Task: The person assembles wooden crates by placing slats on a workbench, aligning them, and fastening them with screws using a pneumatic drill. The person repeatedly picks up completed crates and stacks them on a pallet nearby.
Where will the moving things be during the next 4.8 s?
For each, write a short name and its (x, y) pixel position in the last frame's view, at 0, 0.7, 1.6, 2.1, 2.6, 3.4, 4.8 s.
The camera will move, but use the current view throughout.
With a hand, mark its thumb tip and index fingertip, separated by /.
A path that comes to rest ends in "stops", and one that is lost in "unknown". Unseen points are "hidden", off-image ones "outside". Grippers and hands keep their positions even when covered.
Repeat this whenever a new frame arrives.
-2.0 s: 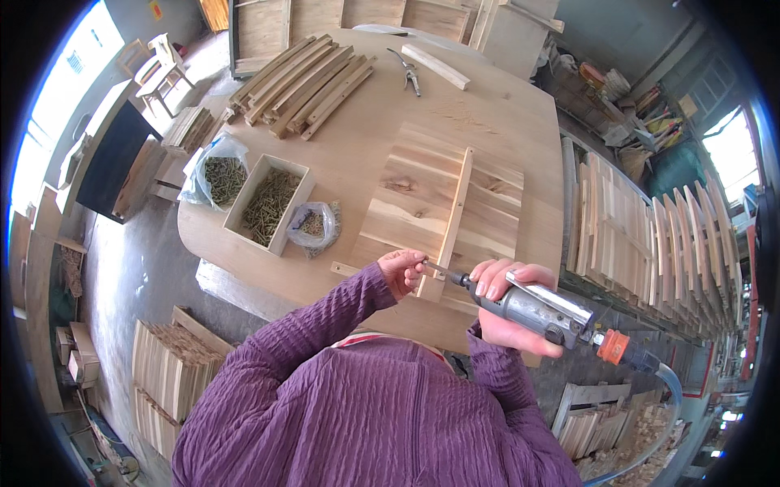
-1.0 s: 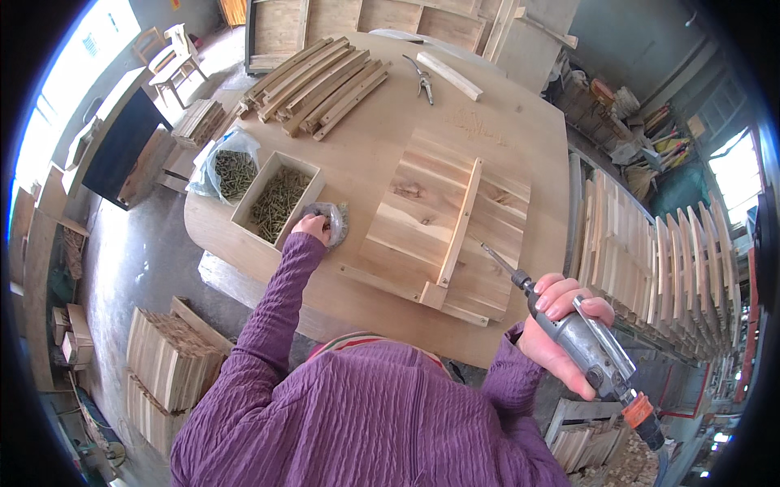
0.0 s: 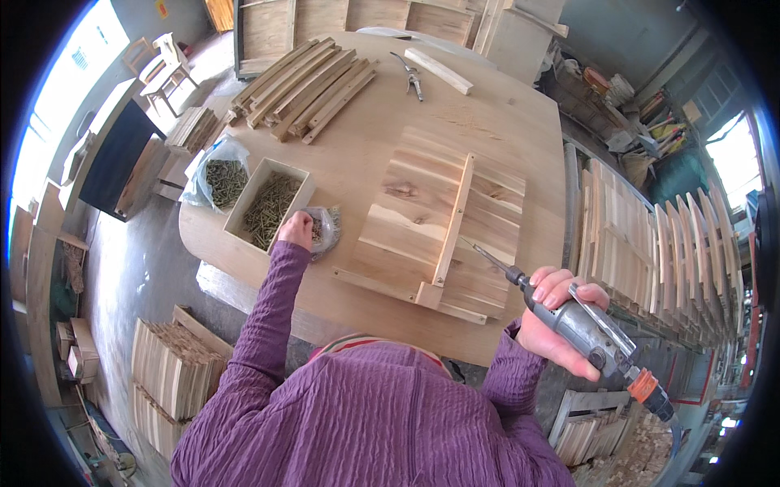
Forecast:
pneumatic screwdriver: (583, 331) (584, 261) (539, 189) (541, 95) (518, 87) (512, 91) (561, 314)
brass screw: (478, 248) (489, 192) (467, 186) (488, 145) (481, 142) hidden hidden
left hand: (311, 221)/(310, 218) (435, 205)/(438, 205) (456, 197)/(459, 195) (478, 175)/(481, 156) (465, 190)/(460, 170) (398, 286)/(408, 267) (437, 270)/(433, 229)
right hand: (589, 388)/(587, 290) (588, 331)/(579, 236) (551, 250)/(532, 182) (545, 122)/(527, 110) (517, 101)/(502, 103) (512, 101)/(499, 104) (554, 273)/(537, 259)

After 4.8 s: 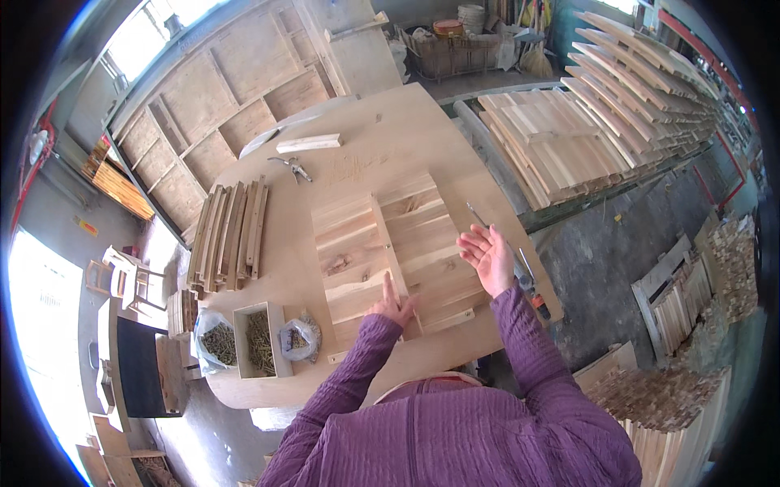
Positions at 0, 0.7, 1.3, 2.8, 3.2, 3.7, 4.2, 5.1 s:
wooden panel with attached slat: (390, 256) (386, 223) (336, 217) (317, 223) (323, 216) (311, 222) (341, 204) (561, 115)
left hand: (409, 302)/(382, 275) (400, 250)/(373, 222) (328, 263)/(328, 244) (314, 263)/(319, 250) (314, 266)/(321, 251) (346, 308)/(323, 292) (310, 292)/(293, 258) (432, 337)/(434, 326)
right hand: (497, 229)/(476, 230) (541, 255)/(526, 252) (412, 274)/(401, 244) (335, 220)/(342, 202) (337, 289)/(346, 258) (362, 336)/(356, 311) (431, 249)/(428, 237) (580, 143)/(575, 140)

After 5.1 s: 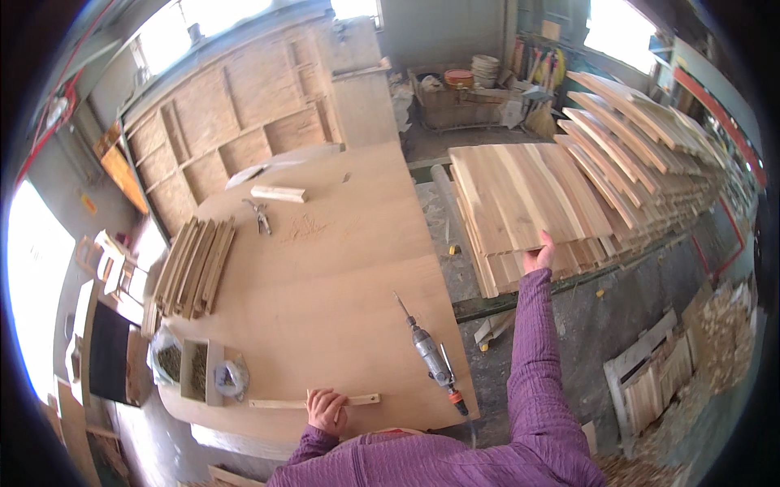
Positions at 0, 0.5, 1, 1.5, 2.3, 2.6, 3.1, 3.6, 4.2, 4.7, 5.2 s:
wooden panel with attached slat: (526, 195) (512, 196) (516, 197) (517, 194) (518, 194) (514, 193) stops
right hand: (544, 229)/(539, 224) (533, 220)/(530, 218) (538, 222)/(533, 222) (540, 226)/(535, 225) (538, 224)/(534, 224) (539, 224)/(532, 226) (543, 381)/(540, 378) outside outside outside outside

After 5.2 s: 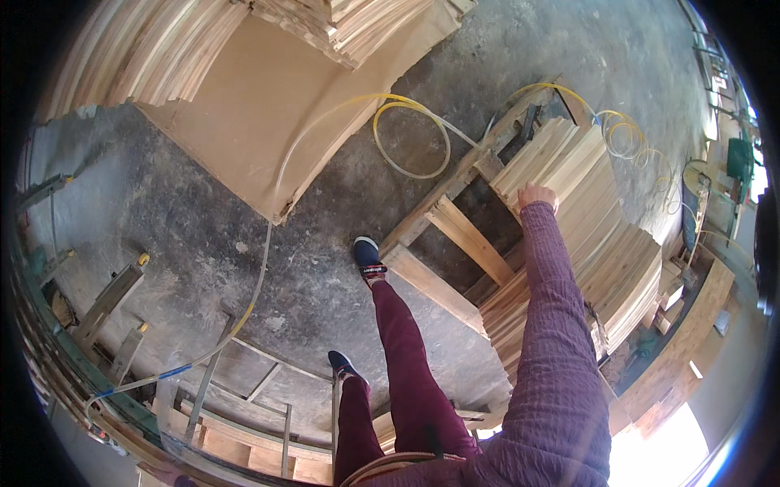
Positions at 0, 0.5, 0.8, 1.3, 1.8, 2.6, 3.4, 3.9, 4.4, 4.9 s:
pneumatic screwdriver: (118, 445) (118, 445) (118, 445) (118, 445) (118, 445) (118, 445) (118, 445) (118, 445) (111, 415) (104, 431)
square wooden panel: (570, 177) (623, 244) (632, 229) outside outside outside (192, 483) stops
left hand: (155, 447)/(132, 446) (147, 445)/(125, 446) (156, 446)/(130, 444) (173, 448)/(155, 454) outside outside (252, 483)/(250, 481) outside outside outside
right hand: (522, 191)/(532, 193) (604, 266)/(630, 254) (615, 271)/(615, 270) (448, 469)/(435, 451) outside (144, 468)/(143, 459) (139, 445)/(136, 441) (137, 448)/(133, 444) (83, 388)/(101, 403) (64, 415)/(76, 423)

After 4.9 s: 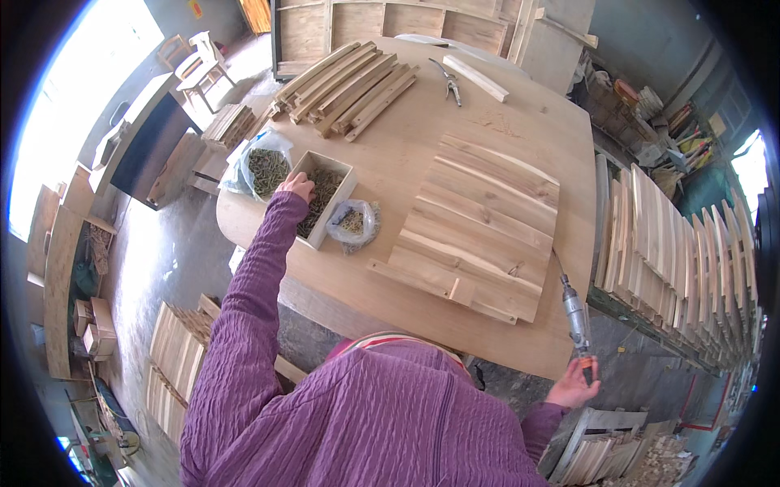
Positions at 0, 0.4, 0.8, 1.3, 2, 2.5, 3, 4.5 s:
pneumatic screwdriver: (576, 320) (617, 338) (620, 302) (624, 296) (608, 280) (618, 312) (618, 345) (626, 338)
brass screw: hidden hidden hidden hidden hidden (331, 190) (503, 288) (524, 266)
left hand: (312, 195)/(311, 190) (309, 173)/(311, 177) (310, 179)/(314, 178) (328, 192)/(319, 191) (323, 198)/(315, 197) (322, 191)/(322, 181) (491, 273)/(491, 276) (428, 254)/(434, 259)
right hand: (601, 382)/(598, 363) (697, 346)/(675, 353) (652, 275)/(645, 273) (614, 284)/(619, 279) (591, 275)/(599, 268) (601, 299)/(609, 286) (635, 389)/(618, 307) (642, 385)/(639, 301)

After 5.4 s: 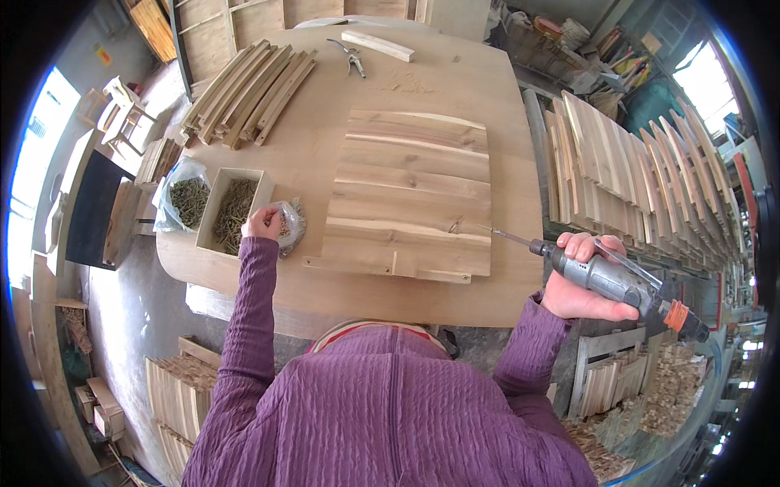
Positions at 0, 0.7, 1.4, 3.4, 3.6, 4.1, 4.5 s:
pneumatic screwdriver: (606, 279) (595, 272) (604, 268) (612, 312) (611, 311) (611, 304) (607, 301)
wooden slat with holes: (285, 101) (285, 101) (277, 100) (417, 182) stops
brass screw: (498, 233) (473, 231) (494, 223) (508, 254) (506, 253) (504, 250) (500, 250)
left hand: (276, 215)/(275, 210) (280, 225)/(275, 223) (248, 146)/(252, 143) (423, 223)/(391, 227) (425, 212)/(395, 216) (424, 215)/(403, 222) (424, 215)/(404, 221)
right hand: (633, 328)/(610, 239) (626, 318)/(595, 230) (625, 307)/(602, 229) (635, 357)/(623, 278) (635, 357)/(623, 276) (632, 351)/(617, 269) (629, 347)/(611, 264)

